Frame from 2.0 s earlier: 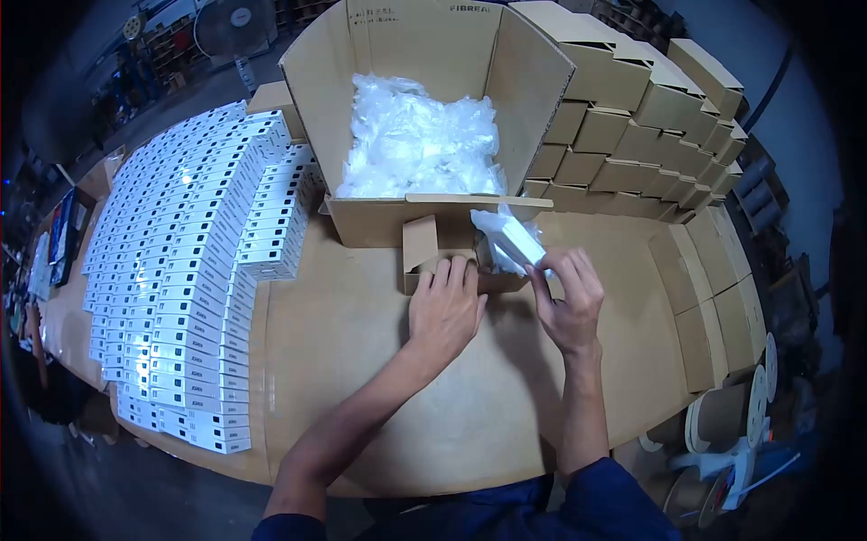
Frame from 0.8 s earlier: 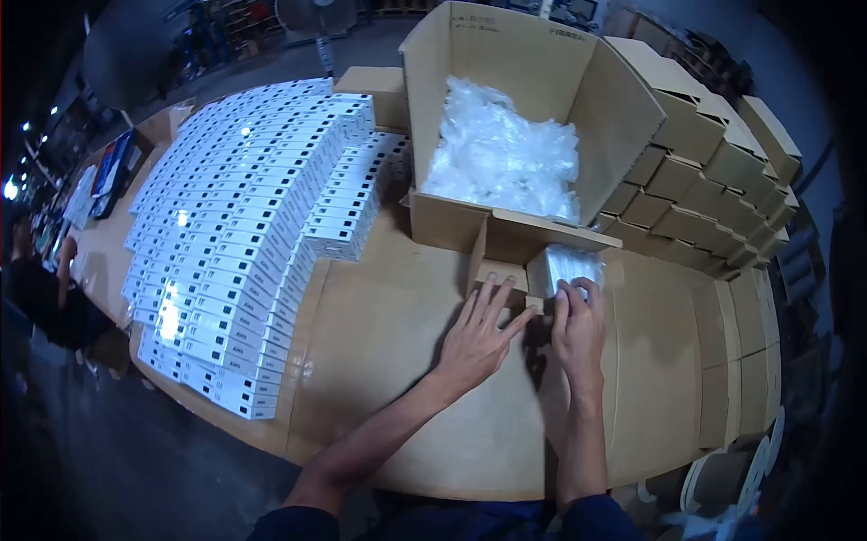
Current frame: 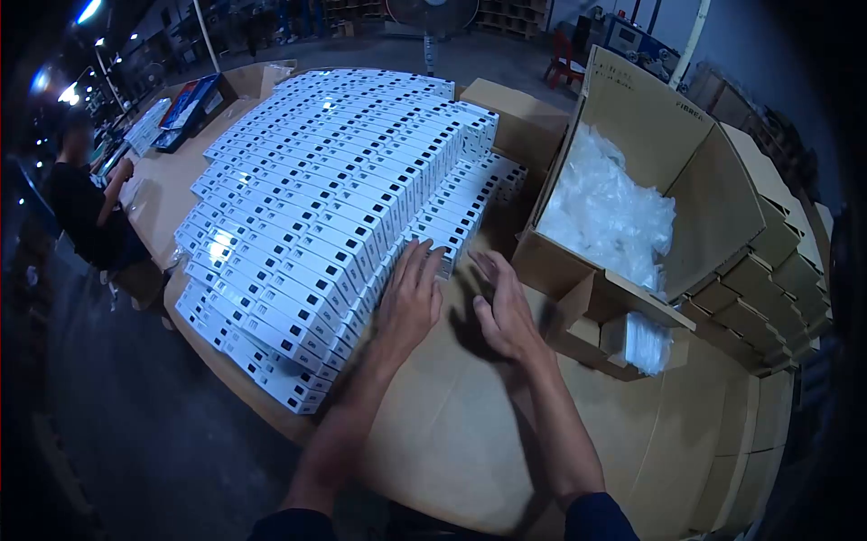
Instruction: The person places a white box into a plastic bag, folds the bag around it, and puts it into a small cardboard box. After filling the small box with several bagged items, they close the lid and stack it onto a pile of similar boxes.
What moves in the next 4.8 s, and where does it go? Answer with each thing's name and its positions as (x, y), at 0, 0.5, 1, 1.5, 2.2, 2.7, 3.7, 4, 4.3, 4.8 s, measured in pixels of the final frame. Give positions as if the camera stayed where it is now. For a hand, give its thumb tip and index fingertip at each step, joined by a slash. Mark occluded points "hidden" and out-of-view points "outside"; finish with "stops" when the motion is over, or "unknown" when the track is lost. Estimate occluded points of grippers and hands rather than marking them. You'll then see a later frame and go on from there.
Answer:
white box with a red logo: (428, 254) (438, 282) (649, 255) (666, 197) (668, 348) (616, 405) (594, 418) (583, 424) (608, 428) (630, 426)
clear plastic bag: hidden hidden hidden (615, 184) (634, 355) (586, 424) (559, 461) (552, 447) (584, 410) (559, 428)
left hand: (433, 284)/(438, 251) (427, 303)/(436, 278) (612, 240)/(616, 220) (615, 173)/(610, 169) (639, 305)/(627, 304) (572, 375)/(576, 365) (572, 451)/(574, 443) (575, 407)/(570, 394) (566, 442)/(574, 403) (560, 456)/(555, 415)
right hand: (481, 301)/(488, 256) (488, 304)/(496, 259) (660, 272)/(647, 262) (657, 209)/(661, 186) (659, 394)/(662, 387) (603, 436)/(604, 433) (577, 460)/(590, 441) (576, 455)/(581, 450) (593, 438)/(593, 440) (625, 445)/(627, 432)

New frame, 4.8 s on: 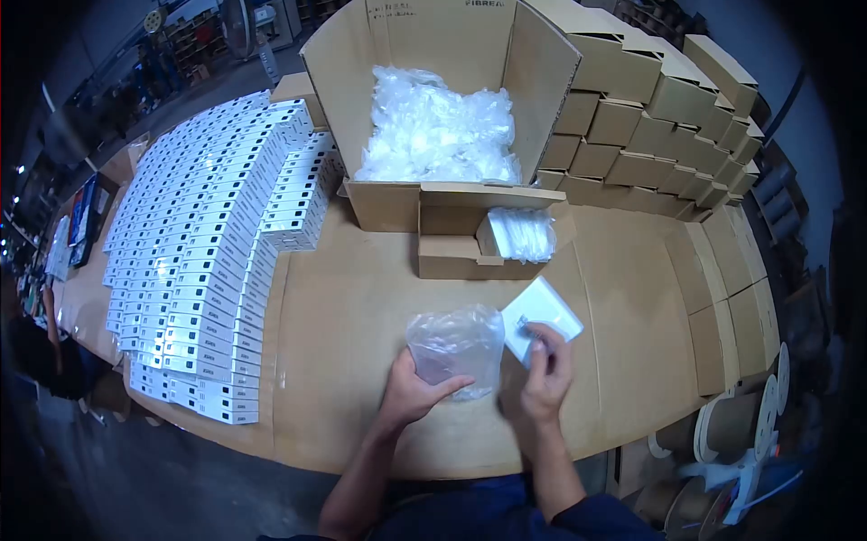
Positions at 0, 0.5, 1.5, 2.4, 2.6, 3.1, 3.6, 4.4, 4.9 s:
white box with a red logo: (540, 322) (517, 303) (518, 295) (457, 310) (455, 317) (448, 327) (448, 342) (448, 345) (457, 349)
left hand: (469, 378)/(447, 339) (467, 387)/(455, 339) (460, 381)/(449, 339) (457, 378)/(441, 326) (446, 362)/(437, 322) (405, 339)/(423, 321) (401, 334)/(412, 305) (412, 327)/(432, 328) (438, 360)/(445, 335)
right hand: (534, 342)/(530, 329) (539, 330)/(526, 323) (538, 323)/(526, 316) (504, 318)/(457, 291) (498, 320)/(453, 296) (485, 333)/(478, 331) (465, 351)/(469, 315) (465, 368)/(455, 349) (469, 360)/(467, 336)

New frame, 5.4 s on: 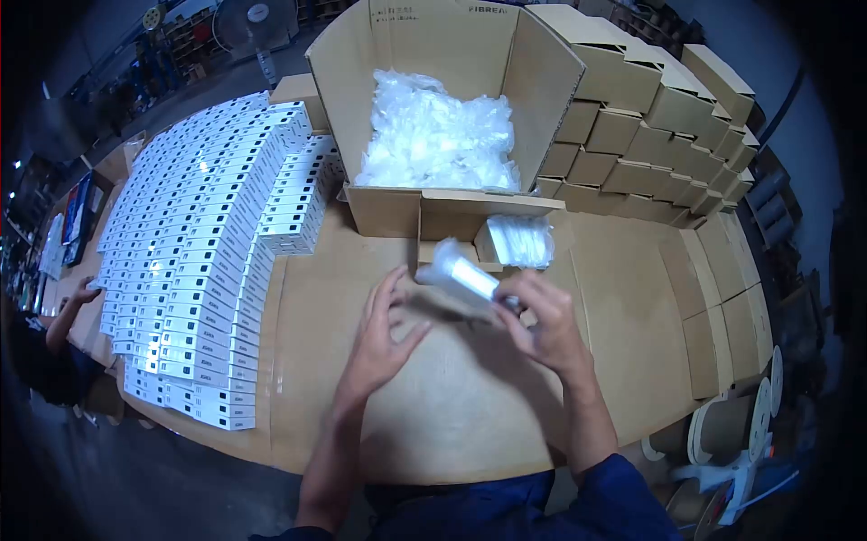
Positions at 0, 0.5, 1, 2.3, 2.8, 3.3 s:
white box with a red logo: (467, 283) (487, 223) (485, 236) stops
clear plastic bag: (462, 279) (485, 219) (485, 233) stops
white box with a red logo: (287, 243) (287, 243) (287, 243) (277, 240) (297, 241) (479, 105)
left hand: (428, 326)/(406, 271) (413, 285)/(414, 255) (410, 286)/(426, 259) (282, 266)/(270, 232) (299, 275)/(295, 250) (423, 161)/(416, 157)
right hand: (497, 306)/(499, 295) (496, 247)/(505, 240) (490, 252)/(498, 251) (326, 247)/(311, 204) (321, 251)/(325, 214) (479, 123)/(458, 115)

